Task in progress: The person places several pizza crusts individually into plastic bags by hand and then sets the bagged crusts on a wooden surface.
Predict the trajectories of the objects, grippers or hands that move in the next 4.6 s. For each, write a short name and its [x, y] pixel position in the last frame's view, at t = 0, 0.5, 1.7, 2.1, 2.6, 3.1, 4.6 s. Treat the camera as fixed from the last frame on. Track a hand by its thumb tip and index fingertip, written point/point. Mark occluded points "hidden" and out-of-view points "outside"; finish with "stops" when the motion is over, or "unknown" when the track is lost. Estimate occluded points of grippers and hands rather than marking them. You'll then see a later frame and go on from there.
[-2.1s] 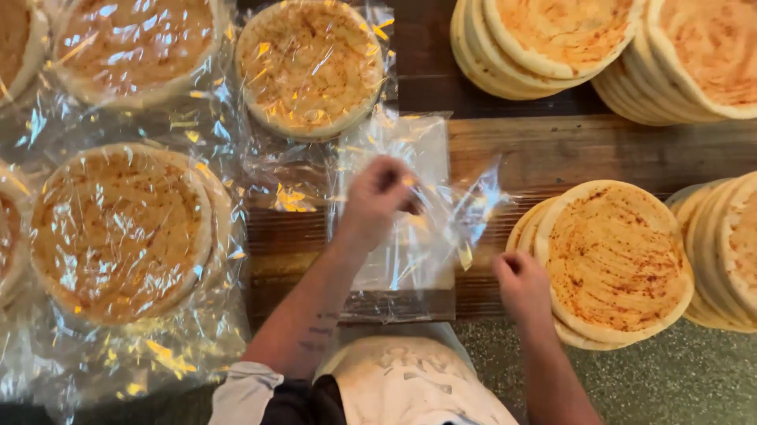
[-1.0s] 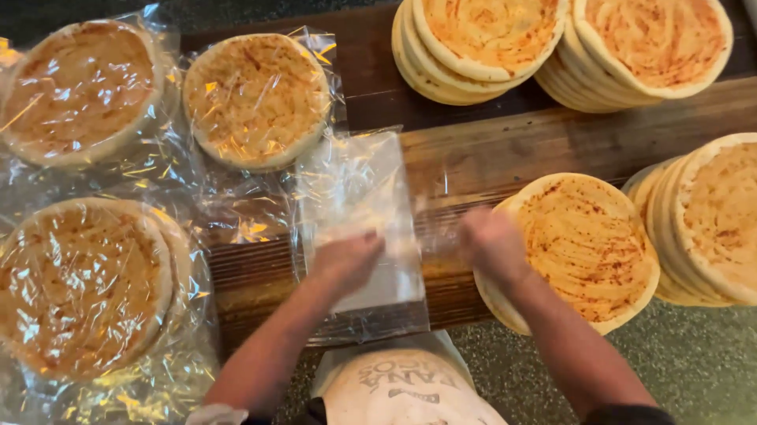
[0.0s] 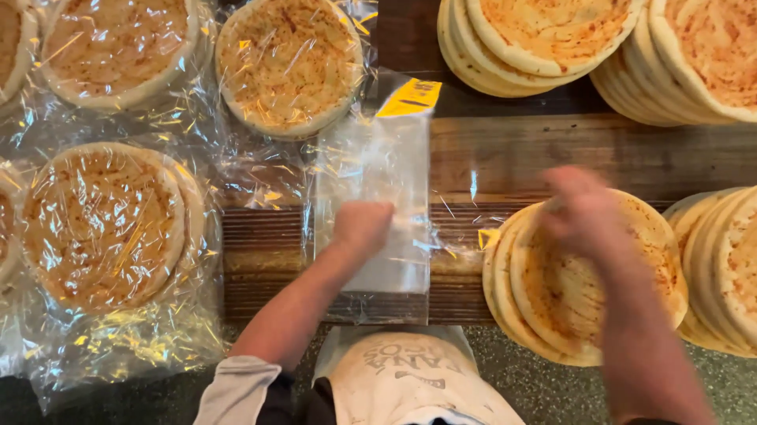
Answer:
pizza crust with dark sauce specks: [601, 274] [578, 308] [373, 273] [375, 269] [371, 262] [327, 257] [291, 59]
clear plastic bag: [408, 189] [408, 187] [392, 182] [395, 178] [389, 225] [373, 304] [291, 97]
stack of clear plastic bags: [373, 213] [373, 213] [373, 213] [373, 213] [373, 213] [373, 213] [392, 224]
left hand: [390, 223]/[392, 223] [401, 230]/[395, 225] [288, 247]/[288, 241] [323, 207]/[320, 202] [284, 277]/[281, 276] [71, 387]/[103, 370] [346, 233]/[338, 225]
right hand: [537, 224]/[543, 190] [620, 299]/[638, 270] [456, 259]/[463, 253] [452, 241]/[459, 240] [434, 315]/[443, 306] [617, 370]/[617, 399] [414, 289]/[426, 250]

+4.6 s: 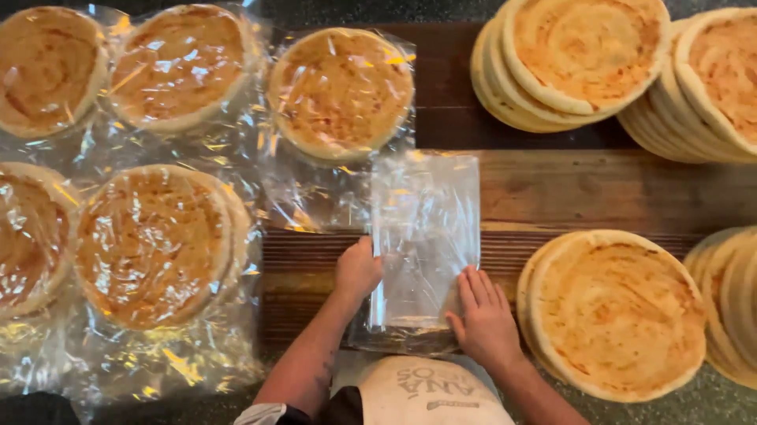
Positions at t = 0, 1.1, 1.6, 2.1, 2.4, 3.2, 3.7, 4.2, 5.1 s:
clear plastic bag: [426, 242] [460, 230] [458, 231] [461, 250] [526, 353] [516, 265] [484, 247] [449, 228] [439, 234]
stack of clear plastic bags: [426, 248] [461, 237] stops
left hand: [381, 255]/[373, 247] [412, 318]/[416, 264] [415, 298]/[408, 253] [420, 289]/[404, 245] [484, 302]/[488, 295] [373, 254]/[372, 253] [378, 205]/[372, 207] [387, 174]/[380, 166] [441, 272]/[448, 249]
right hand: [448, 314]/[461, 275] [419, 265]/[445, 241] [424, 309]/[427, 297] [432, 345]/[427, 344] [528, 315]/[522, 292] [689, 251]/[678, 251] [583, 305]/[597, 308] [552, 303]/[568, 316] [488, 279]/[486, 266]

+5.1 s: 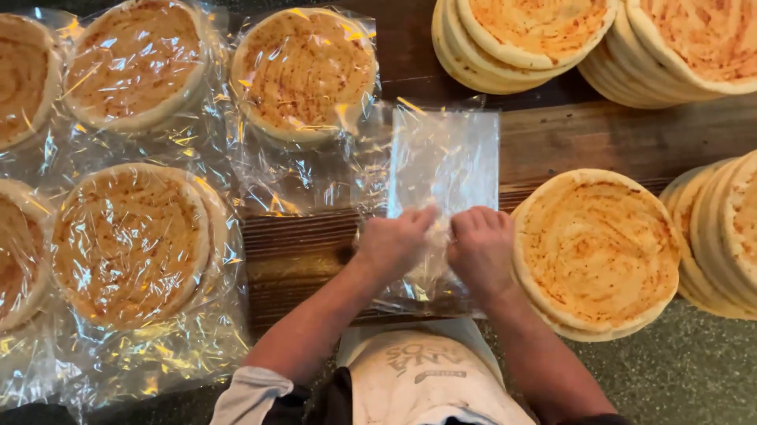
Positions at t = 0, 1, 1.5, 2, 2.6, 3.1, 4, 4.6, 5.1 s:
pizza crust with light sauce swirl: [596, 251] [559, 271] [419, 266] [422, 263] [461, 158] outside [292, 66] stops
clear plastic bag: [414, 201] [426, 182] [428, 178] [418, 203] [501, 167] outside [296, 101] stops
clear plastic bag: hidden hidden hidden hidden hidden hidden [442, 178] [448, 184] [442, 199]
left hand: [420, 237]/[424, 214] [428, 195]/[425, 189] [394, 213]/[395, 210] [344, 261]/[339, 258] [244, 200]/[234, 214] outside [436, 279]/[443, 230] [474, 261]/[478, 257] [405, 299]/[409, 259]
right hand: [465, 236]/[460, 224] [616, 247]/[614, 223] [475, 222]/[502, 207] [499, 256]/[498, 263] [674, 156]/[694, 166] outside [472, 233]/[480, 192] [430, 315]/[426, 313] [460, 211]/[450, 228]

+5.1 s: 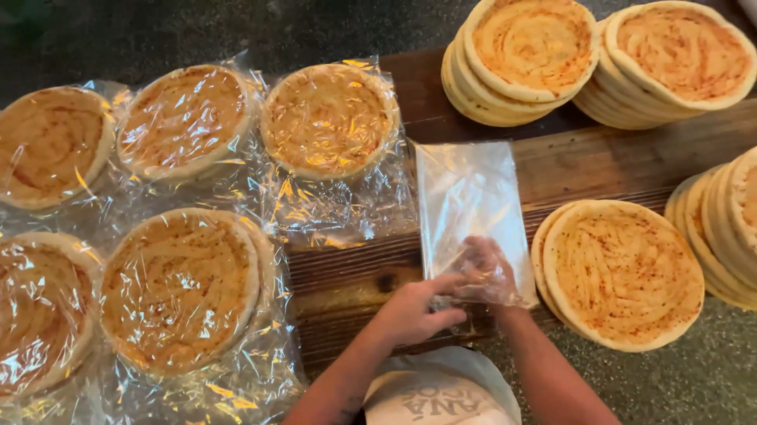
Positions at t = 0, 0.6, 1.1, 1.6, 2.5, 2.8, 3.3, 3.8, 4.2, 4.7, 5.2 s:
clear plastic bag: [473, 227] [480, 231] [476, 232] [479, 224] [505, 226] [506, 225] [509, 211] [466, 255] [494, 220] [477, 213] [475, 209]
left hand: [463, 318]/[460, 279] [457, 311]/[455, 260] [473, 326]/[456, 268] [465, 301]/[448, 262] [482, 179]/[488, 187] [509, 166]/[503, 180] [585, 110]/[570, 94] [508, 249]/[504, 253] [548, 207]/[553, 202] [430, 213]/[433, 205] [468, 228]/[474, 221]
right hand: [492, 236]/[484, 252] [468, 286]/[469, 286] [487, 316]/[484, 295] [469, 280]/[468, 271] [687, 242]/[603, 200] [600, 217]/[584, 217] [570, 227]/[574, 235] [515, 247]/[528, 262] [552, 255]/[594, 212] [567, 255]/[574, 261] [609, 232]/[621, 202]

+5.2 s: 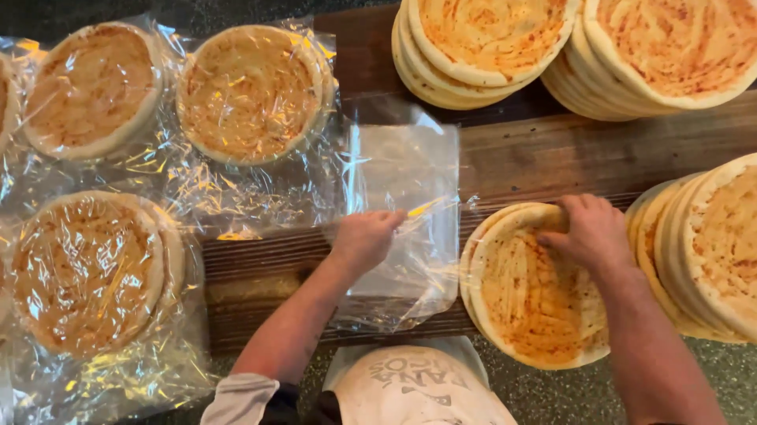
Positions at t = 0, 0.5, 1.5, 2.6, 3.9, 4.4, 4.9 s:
pizza crust with speckled sauce: [546, 286] [484, 326] [426, 264] [156, 8] [238, 92] stops
clear plastic bag: [402, 207] [417, 192] [422, 241] [202, 48] [245, 125] stops
clear plastic bag: hidden hidden hidden hidden [400, 219] [397, 219] [346, 266]
left hand: [389, 230]/[396, 222] [416, 194]/[415, 199] [348, 296]/[348, 299] [54, 148]/[57, 158] [378, 306]/[375, 270] [370, 293]/[360, 262] [371, 276]/[350, 231]
right hand: [544, 243]/[564, 210] [556, 306]/[563, 297] [489, 343]/[491, 337] [349, 139]/[353, 151] [398, 276]/[414, 242] [383, 271]/[381, 263] [304, 369]/[328, 381]

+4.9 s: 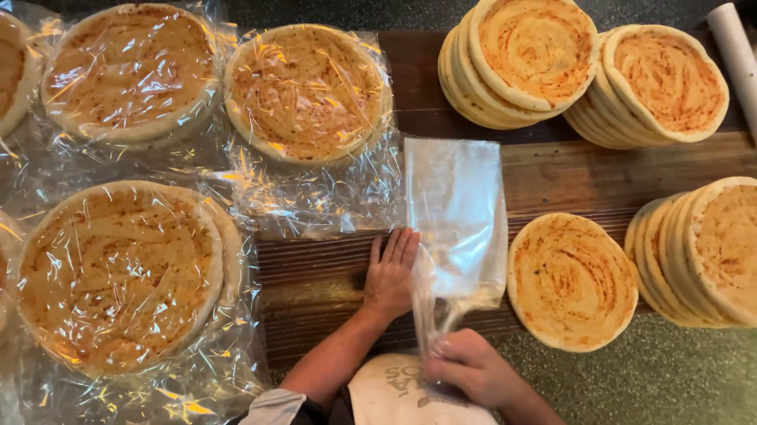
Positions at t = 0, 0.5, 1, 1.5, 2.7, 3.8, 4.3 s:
pizza crust with red sauce swirl: [572, 282] [572, 282] [572, 282] [572, 282] [572, 282] [577, 295] [537, 307]
clear plastic bag: [458, 260] [659, 235] [543, 213] [479, 225] [510, 216] [460, 217] [477, 200]
left hand: [433, 279]/[416, 235] [542, 259]/[555, 247] [528, 217]/[543, 217] [509, 172]/[496, 176] [503, 167]/[504, 170] [454, 204]/[449, 204] [489, 208]/[480, 214]
right hand: [427, 361]/[448, 372] [622, 284]/outside [576, 222]/[580, 159] [554, 214]/[546, 209] [550, 282]/[554, 279] [594, 257]/[605, 241] [608, 279]/[611, 281]

